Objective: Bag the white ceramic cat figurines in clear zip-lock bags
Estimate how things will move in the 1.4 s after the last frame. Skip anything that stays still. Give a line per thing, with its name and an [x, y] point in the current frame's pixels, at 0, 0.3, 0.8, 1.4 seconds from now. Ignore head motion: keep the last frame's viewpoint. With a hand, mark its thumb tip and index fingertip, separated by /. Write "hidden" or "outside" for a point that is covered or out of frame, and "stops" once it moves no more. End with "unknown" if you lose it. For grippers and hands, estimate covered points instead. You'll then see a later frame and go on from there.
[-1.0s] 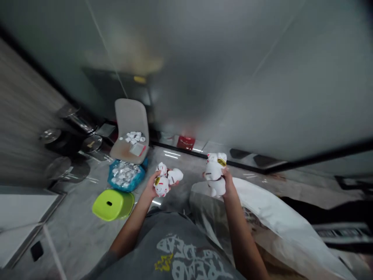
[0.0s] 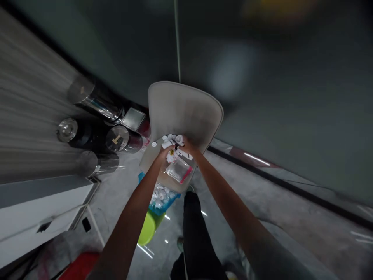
bunch of white ceramic cat figurines: [169, 148] [171, 139] hidden hidden
left hand: [175, 144]/[171, 144] [175, 135]/[170, 135] [178, 170]/[178, 169] outside
right hand: [179, 147]/[180, 137] [179, 140]/[181, 132] [208, 191]/[202, 188] outside

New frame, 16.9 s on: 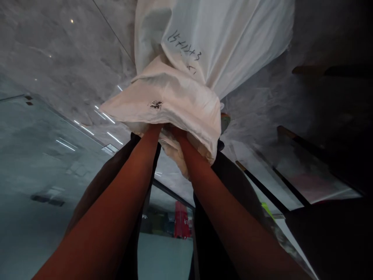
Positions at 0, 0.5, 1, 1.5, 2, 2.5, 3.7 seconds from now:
bunch of small white cat figurines: hidden hidden [181, 150] [202, 237] hidden hidden outside
small white woven sack: [195, 70] [195, 61] [195, 37] [195, 37] [195, 37] [195, 37] hidden

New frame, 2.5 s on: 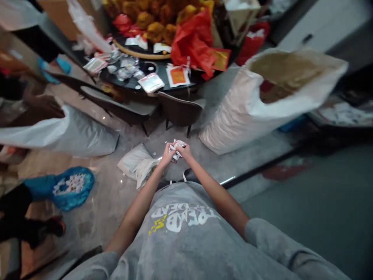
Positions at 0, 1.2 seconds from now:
bunch of small white cat figurines: [177, 149] outside
left hand: [178, 151]/[174, 147] outside
right hand: [176, 147]/[174, 144] outside

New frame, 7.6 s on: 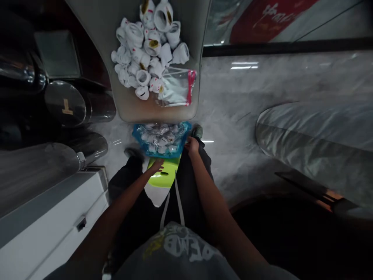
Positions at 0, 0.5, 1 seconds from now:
lime green plastic stool: [163, 172] [161, 161] hidden
left hand: [167, 158]/[165, 160] [139, 115]/[134, 107] [141, 118]/[134, 105]
right hand: [187, 134]/[185, 135] [211, 99]/[211, 96] [194, 108]/[191, 105]

